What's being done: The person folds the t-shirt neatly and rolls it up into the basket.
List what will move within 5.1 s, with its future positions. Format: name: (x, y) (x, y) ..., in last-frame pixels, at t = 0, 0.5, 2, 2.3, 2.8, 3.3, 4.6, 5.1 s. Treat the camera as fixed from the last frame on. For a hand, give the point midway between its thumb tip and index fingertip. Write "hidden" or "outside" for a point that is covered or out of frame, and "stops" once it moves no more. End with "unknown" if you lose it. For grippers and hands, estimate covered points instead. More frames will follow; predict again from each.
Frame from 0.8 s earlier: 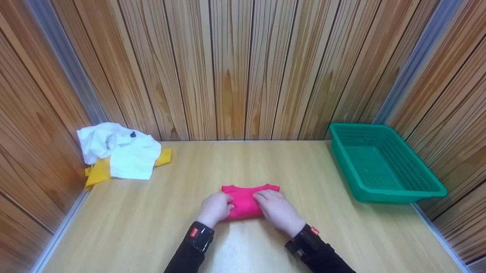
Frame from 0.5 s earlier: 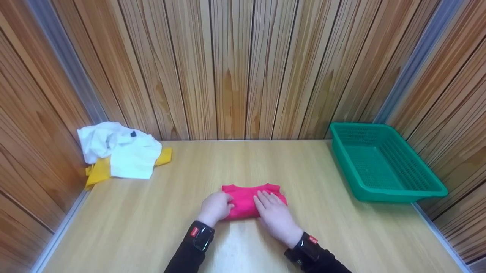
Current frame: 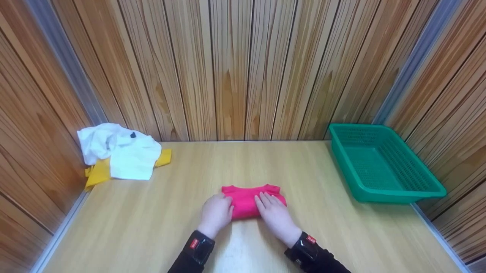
pink t-shirt: (248, 202) (248, 202) (248, 215) (247, 214) (247, 213) (247, 211) stops
left hand: (235, 207) (236, 205) (234, 223) (236, 217) (236, 210) (236, 207) (240, 210) (240, 211)
right hand: (264, 203) (264, 203) (264, 215) (263, 210) (261, 206) (261, 204) (259, 201) (259, 207)

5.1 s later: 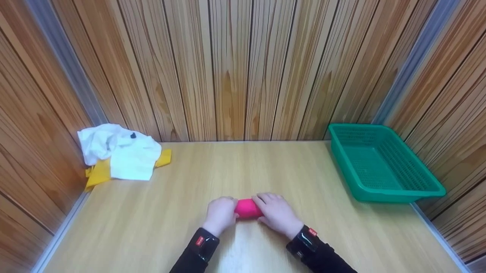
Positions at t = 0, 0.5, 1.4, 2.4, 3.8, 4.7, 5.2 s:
pink t-shirt: (248, 209) (249, 214) (250, 216) (250, 219) (365, 154) (360, 152) (355, 159)
left hand: (240, 211) (240, 216) (242, 218) (240, 216) (233, 221) (206, 204) (199, 199)
right hand: (259, 207) (261, 212) (262, 219) (268, 221) (371, 164) (368, 167) (364, 171)

